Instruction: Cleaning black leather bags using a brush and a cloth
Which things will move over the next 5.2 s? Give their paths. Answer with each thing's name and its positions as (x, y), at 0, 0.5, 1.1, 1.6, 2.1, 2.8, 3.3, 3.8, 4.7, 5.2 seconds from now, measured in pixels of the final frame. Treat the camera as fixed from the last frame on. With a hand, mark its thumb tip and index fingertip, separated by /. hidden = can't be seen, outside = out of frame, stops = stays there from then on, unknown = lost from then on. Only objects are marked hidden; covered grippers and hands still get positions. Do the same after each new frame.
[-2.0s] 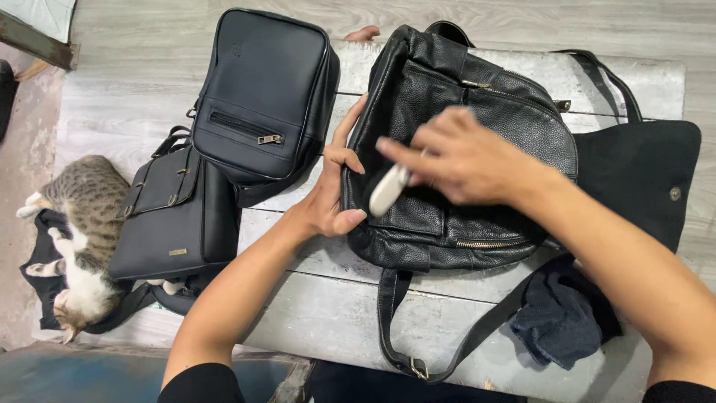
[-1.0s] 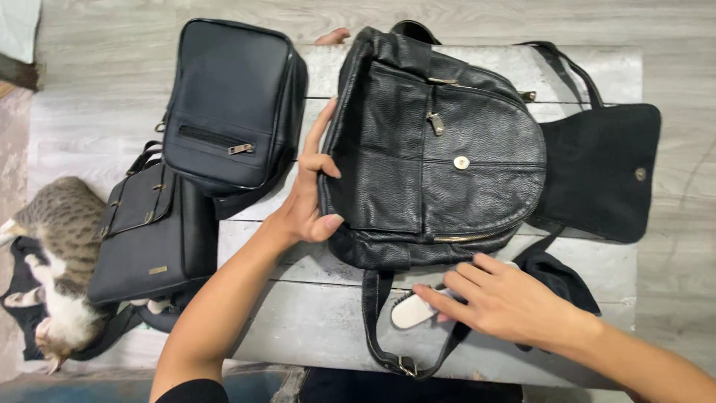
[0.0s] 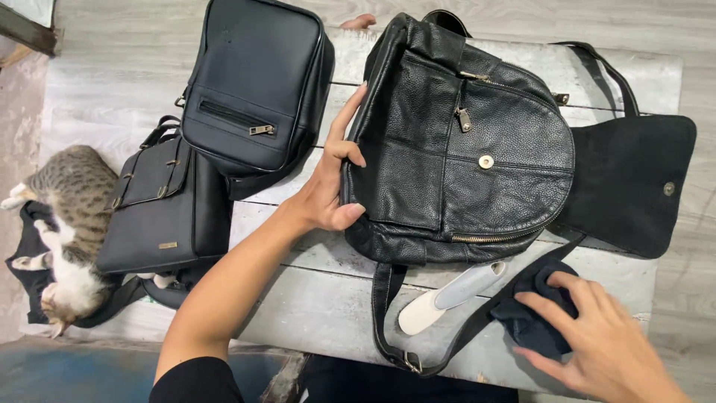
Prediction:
dark navy cloth: (537, 310) (596, 248) (410, 56) (359, 88) (362, 70) (341, 135) (344, 133) (352, 159) (358, 159) (351, 168)
black pebbled leather backpack: (461, 149) (460, 151) (444, 150) (440, 148) (440, 150) (440, 145) (441, 146) (442, 146) (440, 142) (437, 142)
left hand: (360, 205)/(361, 163) (359, 208)/(361, 163) (330, 149)/(350, 125) (327, 152)/(298, 67) (326, 151)/(329, 80) (326, 180)/(332, 83) (330, 190)/(320, 87) (304, 137)/(340, 95) (329, 145)/(321, 81) (325, 144)/(325, 82)
right hand: (519, 354)/(521, 296) (633, 245)/(618, 187) (417, 34)/(431, 10) (368, 123)/(358, 83) (374, 89)/(365, 47) (357, 155)/(341, 123) (354, 157)/(347, 127) (359, 169)/(344, 138) (365, 163)/(353, 142) (363, 176)/(349, 158)

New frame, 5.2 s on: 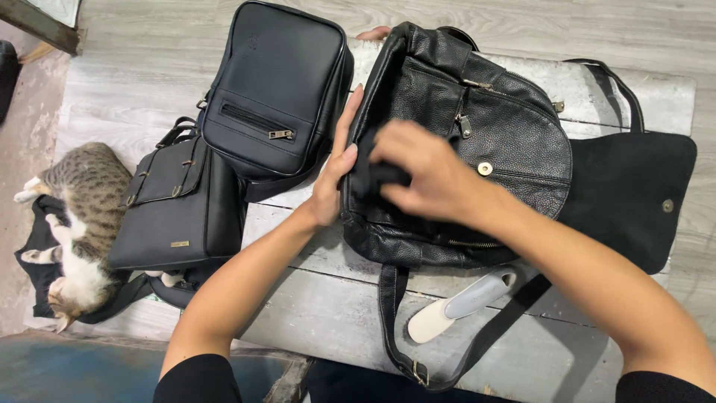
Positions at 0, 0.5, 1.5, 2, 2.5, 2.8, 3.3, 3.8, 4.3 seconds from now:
white and grey cleaning brush: (460, 303) (460, 303) (460, 303) (460, 303) (460, 303) (460, 303) (472, 301) (483, 225) (500, 204)
dark navy cloth: (376, 175) (382, 173) (404, 165) (537, 176) (565, 324) (594, 308) stops
black pebbled leather backpack: (461, 152) (464, 153) (465, 154) (469, 154) (483, 155) (483, 156) (472, 155) (482, 143) (488, 135)
left hand: (352, 151)/(353, 91) (359, 153)/(357, 93) (362, 157)/(363, 94) (387, 214)/(385, 216) (397, 219)/(395, 214) (396, 219)/(388, 215) (361, 212)/(382, 206) (382, 182)/(390, 185) (388, 206)/(397, 182)
right hand: (385, 183)/(373, 165) (386, 178)/(374, 159) (424, 175)/(406, 153) (539, 193)/(530, 171) (552, 345)/(547, 323) (509, 358)/(499, 317) (483, 319)/(471, 286) (471, 266)/(505, 219) (491, 249)/(517, 209)

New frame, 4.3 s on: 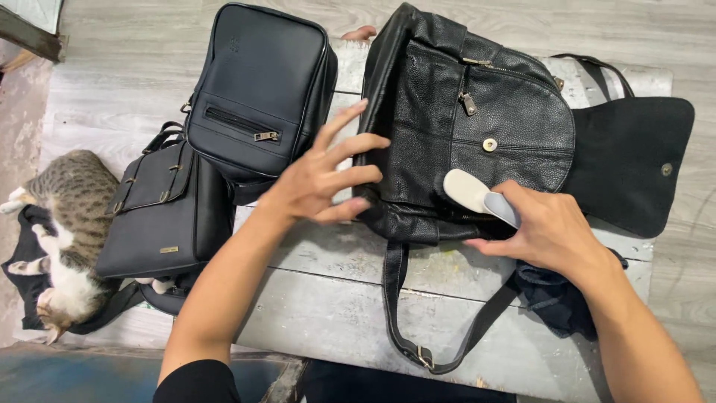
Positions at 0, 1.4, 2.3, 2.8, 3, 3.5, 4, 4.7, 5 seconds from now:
white and grey cleaning brush: (483, 198) (392, 224) (451, 235) (410, 232) (460, 240) (439, 233) (438, 233) (453, 224) (507, 224)
left hand: (368, 203)/(376, 179) (344, 191)/(368, 179) (342, 190)/(369, 182) (341, 190)/(371, 178) (343, 191)/(372, 178) (347, 192)/(374, 179) stops
right hand: (475, 242)/(498, 202) (398, 240)/(412, 227) (454, 248)/(477, 237) (414, 245)/(440, 234) (463, 254)/(493, 244) (441, 248)/(470, 240) (441, 247)/(468, 236) (456, 237)/(464, 216) (519, 234)/(506, 220)

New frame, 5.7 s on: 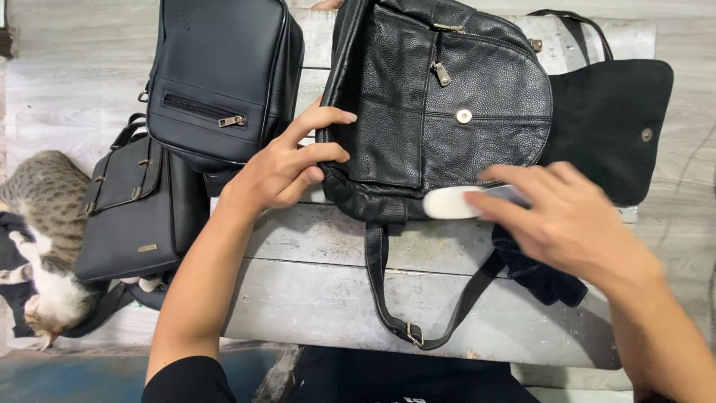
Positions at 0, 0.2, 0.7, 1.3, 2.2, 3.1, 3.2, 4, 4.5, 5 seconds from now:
white and grey cleaning brush: (473, 201) (433, 205) (426, 206) (467, 204) (518, 192) (364, 198) (359, 197) (431, 209) (456, 245) (423, 284)
right hand: (513, 211)/(475, 196) (461, 214)/(431, 198) (463, 209)/(430, 199) (508, 212)/(470, 197) (558, 189)/(526, 188) (377, 214)/(364, 182) (370, 208)/(364, 189) (447, 215)/(434, 201) (487, 261)/(462, 238) (437, 286)/(422, 282)

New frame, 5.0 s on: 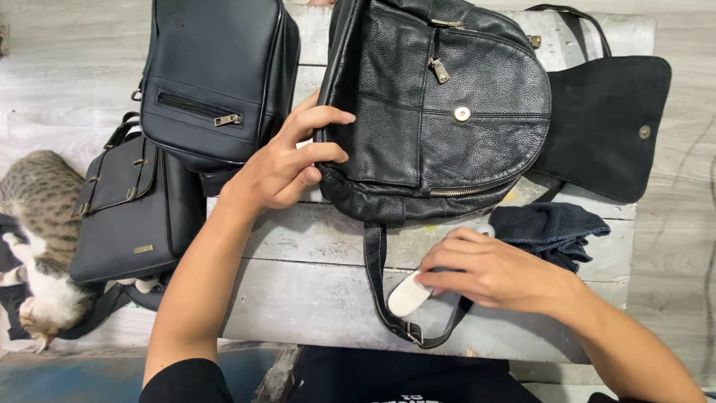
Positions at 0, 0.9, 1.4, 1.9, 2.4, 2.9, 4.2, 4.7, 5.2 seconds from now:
white and grey cleaning brush: (423, 284) (475, 150) (314, 304) (271, 280) (302, 258) stops
dark navy cloth: (545, 232) (545, 232) (545, 232) (545, 232) (545, 232) (531, 256) (338, 216) (467, 227) (427, 226)
black pebbled leather backpack: (436, 107) (432, 107) (437, 110) (435, 109) (436, 107) (422, 108) (426, 104) stops
left hand: (313, 173)/(347, 157) (325, 185)/(352, 158) (316, 178)/(355, 158) (321, 176)/(353, 153) (315, 170)/(348, 153) (309, 177)/(344, 156) (314, 171)/(336, 158) (309, 168)/(335, 159) (315, 173)/(340, 158)
right hand: (438, 286)/(422, 282) (484, 176)/(475, 149) (324, 308)/(328, 303) (282, 289)/(280, 281) (473, 284)/(496, 222) (528, 266)/(539, 237) (353, 215)/(347, 183) (483, 234)/(485, 224) (438, 236)/(423, 208)

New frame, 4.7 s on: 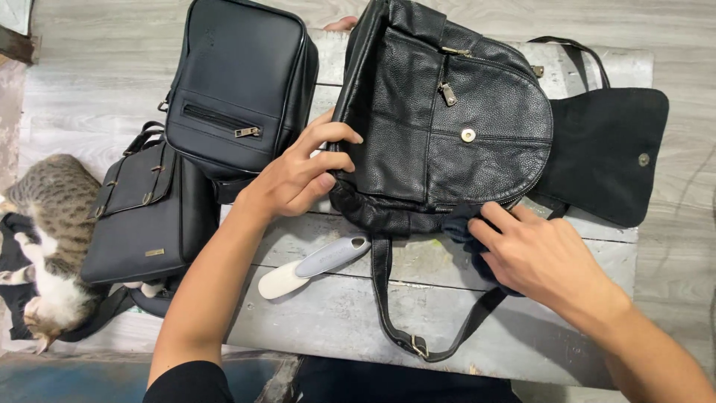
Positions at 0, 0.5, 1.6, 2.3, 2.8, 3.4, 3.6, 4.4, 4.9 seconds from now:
dark navy cloth: (475, 237) (439, 234) (429, 246) (440, 239) (505, 248) (482, 245) (503, 247) (357, 226) (446, 236)
right hand: (490, 248)/(491, 239) (446, 248)/(432, 221) (429, 255)/(421, 218) (431, 251)/(428, 218) (503, 249)/(508, 222) (472, 251)/(474, 220) (494, 246)/(504, 218) (356, 228)/(347, 201) (443, 254)/(443, 226)

